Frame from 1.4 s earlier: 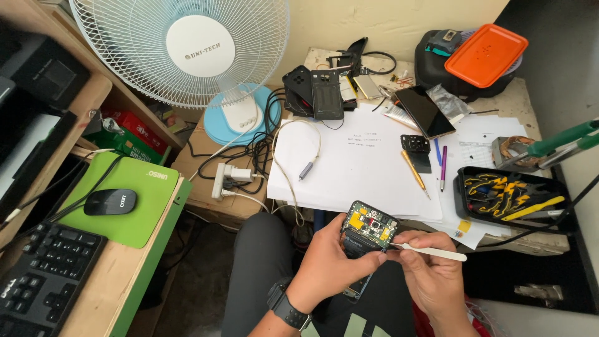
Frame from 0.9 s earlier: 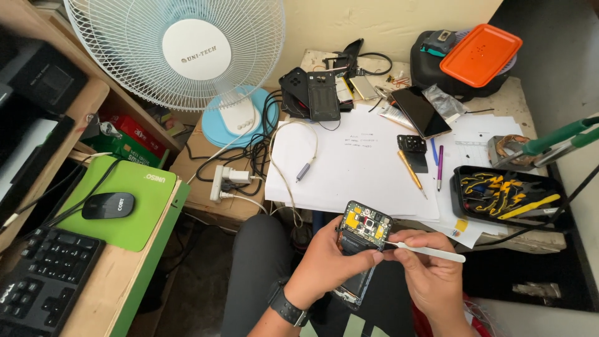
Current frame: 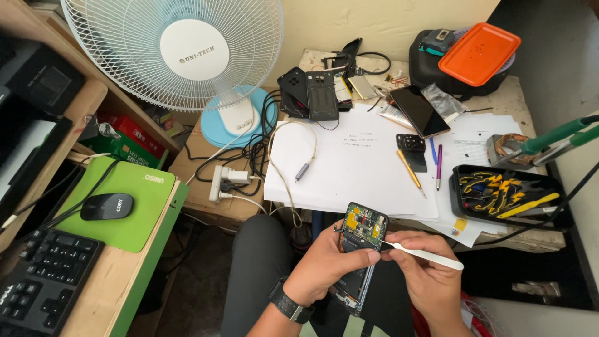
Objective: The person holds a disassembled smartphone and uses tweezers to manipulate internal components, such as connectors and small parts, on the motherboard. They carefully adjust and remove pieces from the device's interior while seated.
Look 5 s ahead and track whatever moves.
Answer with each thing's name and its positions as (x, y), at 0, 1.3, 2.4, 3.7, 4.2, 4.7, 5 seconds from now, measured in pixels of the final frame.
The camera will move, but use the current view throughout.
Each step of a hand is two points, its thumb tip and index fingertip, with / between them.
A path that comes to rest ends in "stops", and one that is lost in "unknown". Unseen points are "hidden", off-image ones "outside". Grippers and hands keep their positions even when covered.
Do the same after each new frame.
disassembled smartphone: (358, 258) (356, 261) (360, 249) (336, 245) (339, 241) (342, 254) (346, 259)
metal tweezers: (424, 255) (426, 246) (423, 236) (417, 215) (416, 197) (392, 207) (394, 217)
left hand: (377, 252)/(377, 228) (368, 245)/(364, 255) (370, 247)/(347, 256) (346, 234)/(343, 233) (350, 231)/(358, 222) (355, 249)/(347, 248) (359, 254)/(346, 254)
right hand: (395, 254)/(404, 246) (405, 246)/(407, 240) (406, 234)/(405, 230) (396, 211)/(398, 206) (399, 200)/(404, 190) (378, 211)/(373, 204) (380, 219)/(373, 211)

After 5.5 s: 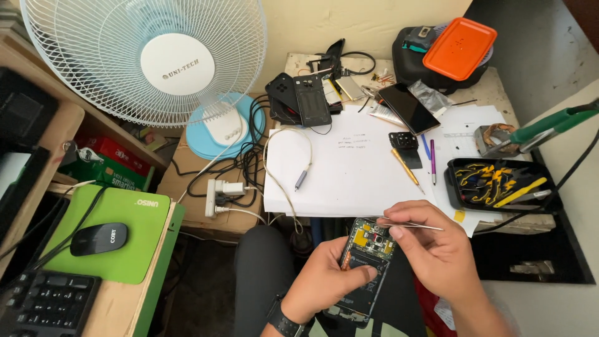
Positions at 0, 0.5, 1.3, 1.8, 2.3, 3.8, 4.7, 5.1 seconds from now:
disassembled smartphone: (363, 271) (360, 273) (358, 273) (355, 274) (354, 272) (356, 258) (361, 268) (357, 271)
metal tweezers: (412, 226) (408, 227) (403, 227) (399, 219) (398, 218) (426, 242) (444, 235) (437, 238)
left hand: (374, 268)/(363, 266) (372, 269)/(361, 269) (369, 267)/(363, 266) (366, 270)/(361, 266) (363, 272)/(359, 268) (361, 261)/(358, 242) (369, 266)/(364, 238) (368, 264)/(362, 236)
right hand: (395, 230)/(390, 220) (392, 231)/(386, 222) (386, 232)/(380, 226) (386, 225)/(379, 221) (388, 226)/(380, 219) (417, 246)/(410, 239) (433, 235)/(428, 228) (418, 237)/(419, 231)

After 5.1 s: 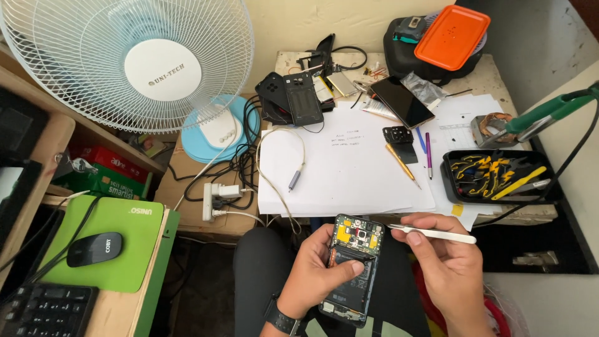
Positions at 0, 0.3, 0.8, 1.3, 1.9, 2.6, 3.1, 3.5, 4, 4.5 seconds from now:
disassembled smartphone: (352, 270) (351, 270) (351, 273) (349, 270) (353, 268) (354, 264) (359, 257) (362, 260) (365, 263) (365, 264)
metal tweezers: (431, 233) (431, 235) (412, 231) (406, 227) (404, 225) (403, 222) (406, 218) (414, 228) (421, 231) (420, 235)
left hand: (362, 263)/(357, 234) (361, 260)/(356, 233) (360, 258)/(343, 204) (350, 228)/(348, 216) (357, 224)/(352, 216) (360, 222)/(354, 216) (363, 213)/(356, 207) (347, 208)/(361, 208) (348, 208)/(366, 209) (351, 205)/(368, 210)
right hand: (412, 234)/(413, 227) (412, 236)/(416, 225) (396, 234)/(403, 230) (390, 230)/(396, 227) (390, 228)/(398, 225) (389, 223)/(396, 221) (391, 220)/(397, 216) (397, 226)/(401, 220) (399, 230)/(409, 225) (396, 230)/(402, 228)

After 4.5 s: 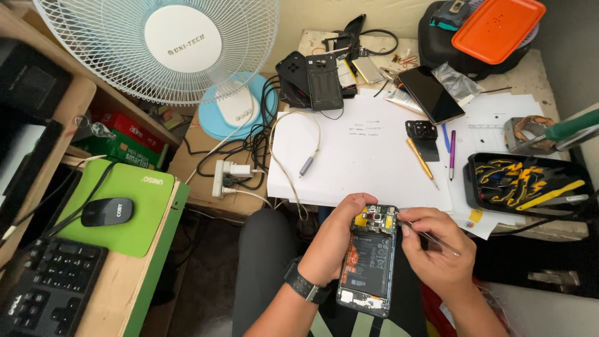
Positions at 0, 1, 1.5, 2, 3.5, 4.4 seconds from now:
disassembled smartphone: (369, 260) (343, 242) (328, 235) (331, 232) (348, 211) (356, 198)
metal tweezers: (431, 238) (363, 173) (342, 153) (408, 149) (409, 243) (418, 251)
left hand: (361, 199)/(378, 205) (342, 219)/(346, 186) (329, 214)/(328, 188) (336, 211)/(341, 194) (345, 215)/(354, 197) (366, 199)/(369, 189)
right hand: (406, 230)/(413, 228) (380, 161)/(370, 157) (344, 158)/(346, 155) (396, 152)/(391, 150) (389, 243)/(388, 239) (393, 241)/(397, 236)

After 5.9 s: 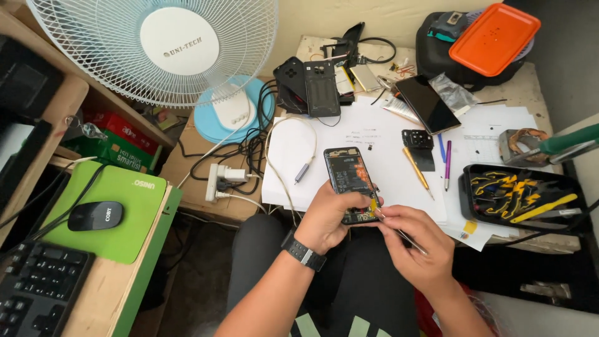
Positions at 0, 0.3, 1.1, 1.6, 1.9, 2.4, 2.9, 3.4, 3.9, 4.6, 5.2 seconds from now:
disassembled smartphone: (351, 184) (349, 186) (350, 208) (340, 213) (337, 213) (332, 213) (332, 213) (334, 213) (332, 213) (338, 210) (338, 212)
metal tweezers: (404, 235) (401, 234) (406, 280) (414, 283) (418, 273) (408, 282) (401, 283) (397, 285) (388, 287) (376, 308) (364, 305)
left hand: (369, 201)/(365, 188) (368, 202)/(369, 187) (308, 193)/(371, 193) (308, 197)/(361, 202) (309, 199)/(359, 203) (304, 197)/(355, 206) (304, 199)/(357, 208) (304, 200)/(361, 202) (303, 200)/(355, 200) (310, 196)/(354, 192) (311, 195)/(352, 193)
right hand: (380, 226)/(385, 221) (379, 226)/(383, 221) (384, 272)/(390, 268) (395, 275)/(402, 273) (398, 269)/(410, 261) (383, 274)/(394, 272) (379, 279)/(389, 276) (376, 280)/(384, 279) (367, 282)/(374, 279) (355, 294)/(364, 295) (347, 289)/(348, 291)

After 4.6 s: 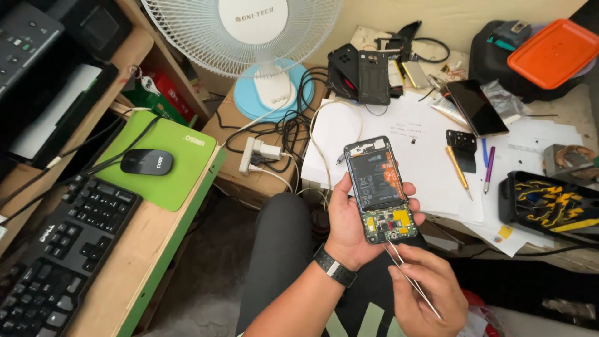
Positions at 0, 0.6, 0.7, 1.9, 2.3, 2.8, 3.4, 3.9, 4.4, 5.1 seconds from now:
metal tweezers: (414, 281) (402, 276) (402, 275) (401, 269) (404, 268) (396, 269) (396, 268) (383, 253) (382, 253) (397, 249)
left hand: (353, 172)/(400, 173) (354, 172)/(396, 175) (354, 172)/(396, 177) (351, 171)/(392, 173) (354, 171)/(399, 177) (350, 170)/(386, 171) (342, 173)/(382, 175) (341, 175)/(385, 175) (343, 176)/(395, 175) (354, 169)/(401, 156)
right hand: (393, 266)/(403, 267) (385, 261)/(388, 261) (385, 260)/(388, 261) (383, 257)/(387, 255) (384, 259)/(389, 256) (384, 255)/(385, 252) (380, 251)/(383, 248) (381, 259)/(380, 254) (391, 270)/(375, 261) (393, 257)/(388, 252)

